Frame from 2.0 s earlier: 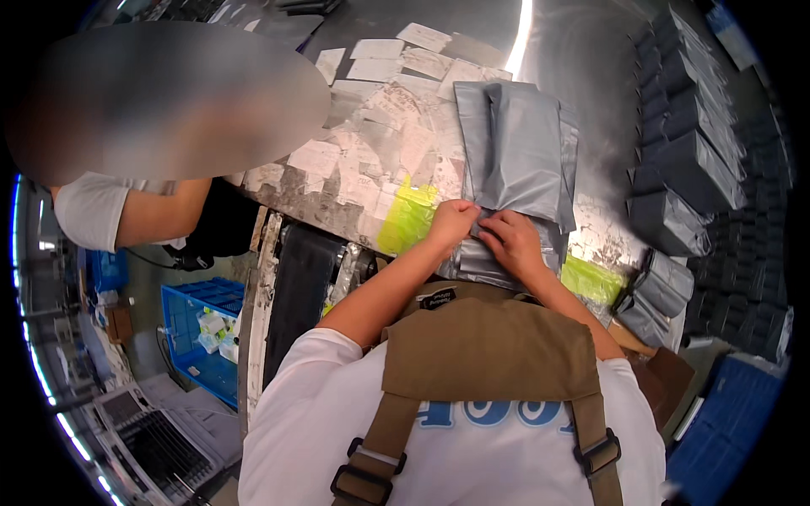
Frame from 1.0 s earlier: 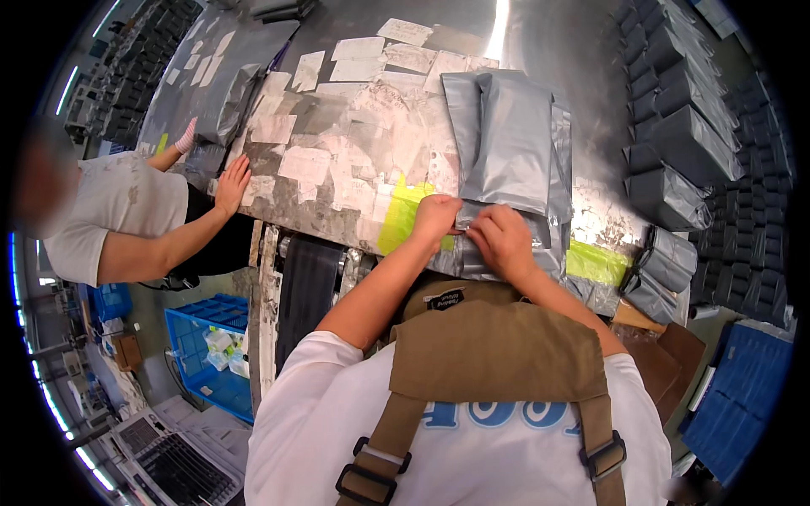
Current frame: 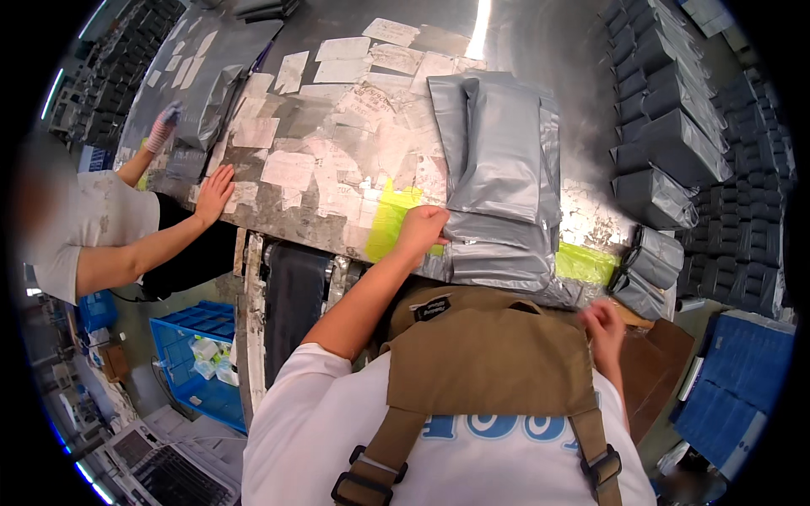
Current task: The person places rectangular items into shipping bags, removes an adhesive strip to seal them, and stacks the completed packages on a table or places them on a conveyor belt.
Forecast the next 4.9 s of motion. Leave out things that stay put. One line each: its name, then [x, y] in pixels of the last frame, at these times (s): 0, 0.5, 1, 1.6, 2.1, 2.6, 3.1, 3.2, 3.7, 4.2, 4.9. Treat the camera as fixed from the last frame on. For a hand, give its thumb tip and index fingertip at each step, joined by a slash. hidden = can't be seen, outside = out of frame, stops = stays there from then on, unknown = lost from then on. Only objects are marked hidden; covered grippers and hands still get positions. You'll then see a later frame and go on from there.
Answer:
gray plastic mailer bag: [501, 154] [505, 153] [502, 139] [493, 149] [515, 133] [602, 166] [673, 188] [682, 195] stops
gray plastic mailer bag: hidden hidden hidden [512, 158] [512, 158] [512, 158] [512, 158] [512, 158] [495, 157] [505, 138] [520, 162]
left hand: [446, 212]/[450, 219] [443, 217]/[466, 212] [453, 166]/[447, 179] [459, 161]/[459, 144] [469, 137]/[477, 116] [557, 216]/[560, 160] [492, 229]/[495, 195] [485, 227]/[487, 194] [492, 248]/[494, 201] [501, 225]/[495, 177] [482, 217]/[463, 181]
right hand: [587, 313]/[590, 307] [548, 249]/[536, 239] [550, 181]/[548, 190] [535, 161]/[534, 157] [549, 156]/[540, 146] [627, 204]/[630, 159] [703, 226]/[716, 172] [691, 208]/[714, 166] [549, 201]/[562, 195] [552, 171]/[558, 178] [545, 236]/[562, 220]

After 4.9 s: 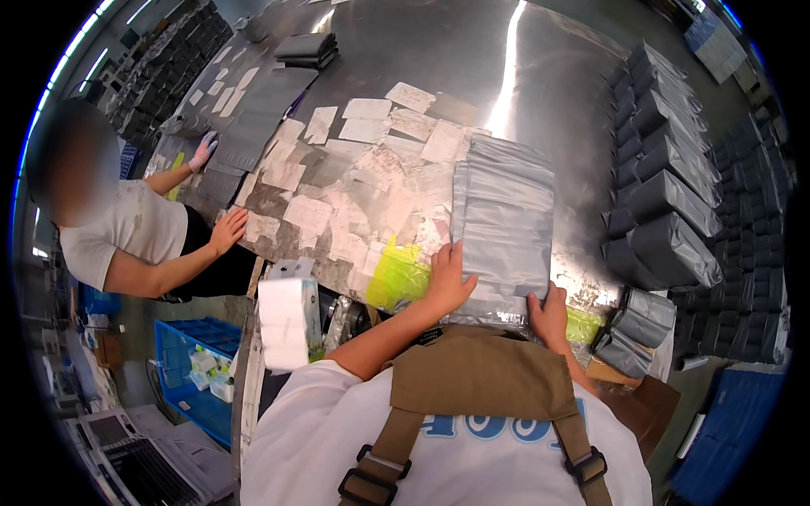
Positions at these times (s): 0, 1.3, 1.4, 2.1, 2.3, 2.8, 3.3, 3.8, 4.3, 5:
gray plastic mailer bag: [506, 228] [510, 215] [509, 209] [515, 205] [521, 206] [521, 201] [517, 200] [517, 200] [518, 214] [501, 248]
white and green tissue pack: [289, 319] [554, 280] [528, 295] [489, 306] stops
left hand: [474, 275]/[459, 242] [472, 266]/[479, 258] [468, 265]/[472, 258] [472, 245]/[472, 241] [469, 252]/[468, 248] [465, 246]/[465, 241] [460, 253]/[460, 249] [475, 252]/[469, 249] [466, 259]/[464, 256] [447, 296]/[447, 294]
right hand: [532, 296]/[551, 281] [566, 298]/[585, 281] [539, 318]/[564, 298] [534, 277]/[537, 275] [530, 284]/[532, 281] [524, 276]/[526, 276] [528, 273]/[530, 273] [527, 268]/[525, 272] [524, 285]/[528, 285] [517, 319]/[516, 317]

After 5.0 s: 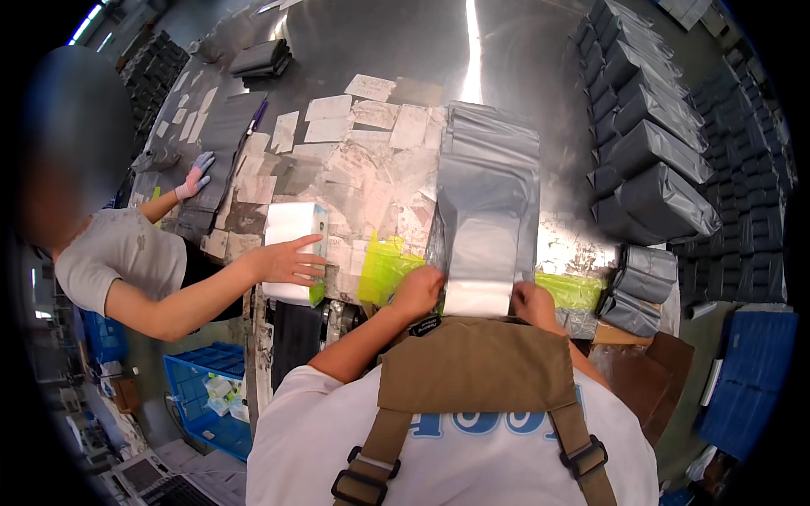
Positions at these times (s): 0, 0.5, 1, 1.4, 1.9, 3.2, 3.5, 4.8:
gray plastic mailer bag: [486, 225] [488, 199] [486, 193] [482, 193] [484, 199] [490, 178] [479, 162] [640, 194]
left hand: [440, 282]/[440, 280] [451, 251]/[446, 247] [451, 250]/[443, 264] [448, 250]/[447, 264] [441, 256]/[441, 267] [456, 204]/[451, 211] [434, 183]/[441, 166] [497, 260]/[503, 236]
right hand: [515, 295]/[515, 293] [537, 268]/[535, 264] [471, 266]/[469, 254] [455, 272]/[456, 267] [613, 391]/[616, 385] [521, 215]/[525, 213] [508, 173]/[512, 165] [648, 217]/[655, 177]

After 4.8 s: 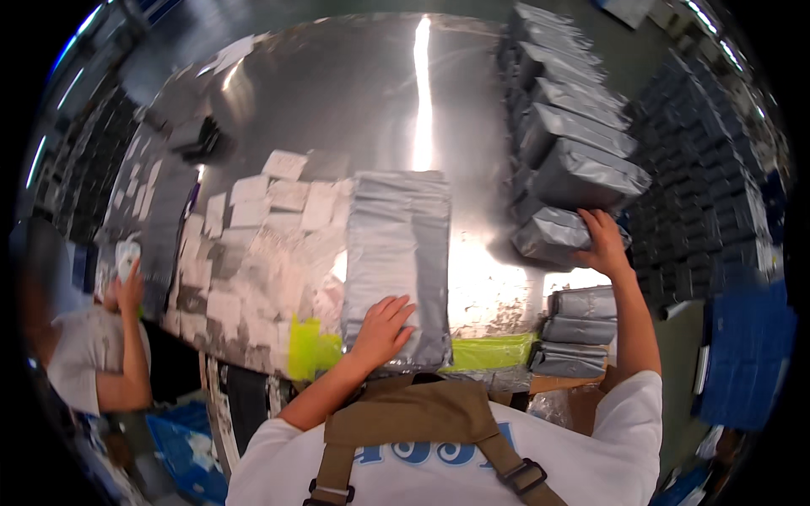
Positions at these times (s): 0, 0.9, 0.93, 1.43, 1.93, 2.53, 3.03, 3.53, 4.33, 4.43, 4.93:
gray plastic mailer bag: [395, 266] [399, 259] [400, 255] [392, 286] [391, 281] [379, 281] hidden hidden [368, 313] stops
left hand: [411, 330]/[414, 307] [380, 321]/[363, 296] [384, 322]/[368, 296] [375, 348]/[352, 325] [366, 322]/[348, 301] [370, 323]/[361, 306] [365, 338]/[360, 331] [337, 367]/[334, 364] [259, 431]/[251, 418] [234, 457]/[225, 442] [240, 449]/[234, 444]
right hand: [580, 257]/[583, 213] [447, 291]/[458, 263] [451, 282]/[465, 255] [460, 320]/[474, 312] [452, 330]/[464, 336] [423, 299]/[429, 304] [324, 337]/[334, 336] [300, 353]/[310, 350] [366, 317]/[373, 317] [380, 312]/[387, 313] [462, 303]/[465, 305]

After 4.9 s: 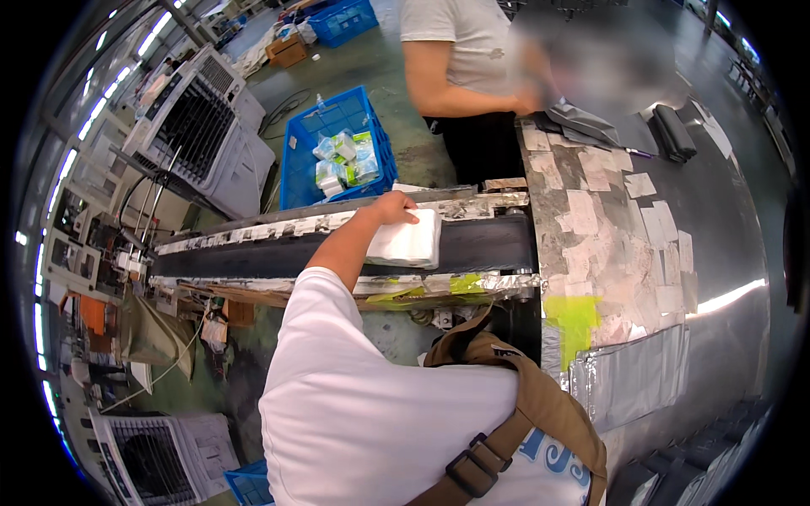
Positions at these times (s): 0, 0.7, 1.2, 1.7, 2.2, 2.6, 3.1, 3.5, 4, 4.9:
gray plastic mailer bag: [630, 377] hidden hidden [636, 383] [646, 373] [651, 372] [652, 373] [644, 369] [606, 384] [631, 385]
white and green tissue pack: [405, 238] [624, 352] [633, 379] [631, 461] [650, 408] [674, 408] [674, 408] [674, 408] [674, 408] hidden
left hand: [416, 223]/[415, 213] [633, 287]/[625, 287] [634, 341]/[644, 326] [598, 376]/[605, 379] [610, 362]/[613, 362] [612, 357]/[614, 357] [619, 358]/[623, 357] [595, 360]/[601, 361] [550, 363]/[548, 360] [586, 367]/[576, 366]
right hand: [590, 429]/[585, 430] [629, 349]/[657, 342] [618, 390]/[631, 387] [578, 492]/[585, 486] [570, 435]/[574, 432] [607, 416]/[618, 410] [613, 415]/[616, 415] [600, 417]/[606, 417] [542, 428]/[542, 429] [582, 382]/[590, 379]

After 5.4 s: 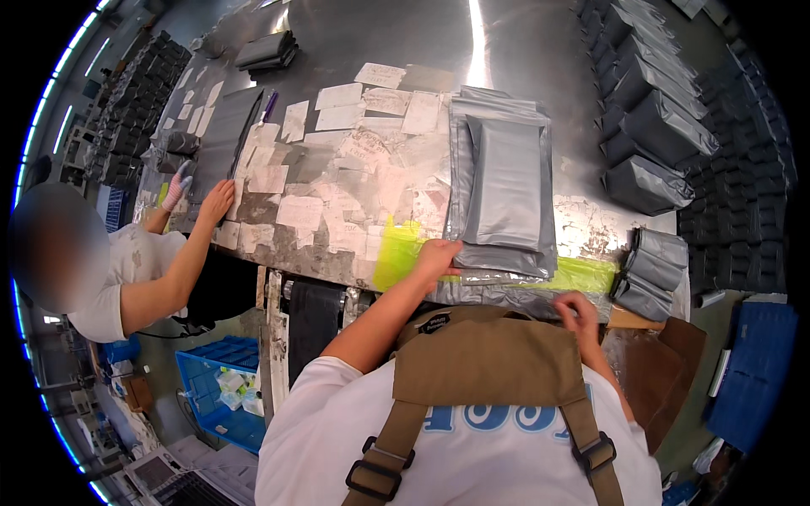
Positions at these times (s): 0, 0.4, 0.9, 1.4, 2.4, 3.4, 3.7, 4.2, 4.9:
gray plastic mailer bag: [506, 187] [507, 189] [505, 178] [498, 166] [654, 160] [671, 167] [671, 167] hidden hidden
left hand: [461, 241]/[460, 250] [451, 256]/[473, 246] [459, 244]/[469, 235] [463, 194]/[457, 195] [517, 242]/[519, 228] [445, 268]/[438, 250] [459, 248]/[448, 225] [445, 260]/[437, 240] [406, 299]/[406, 293]
right hand: [558, 305]/[560, 304] [579, 287]/[568, 273] [549, 252]/[544, 247] [533, 199]/[539, 196] [686, 185]/[685, 134] [501, 264]/[494, 234] [495, 249]/[485, 221] [499, 225]/[487, 212] [430, 260]/[423, 256]

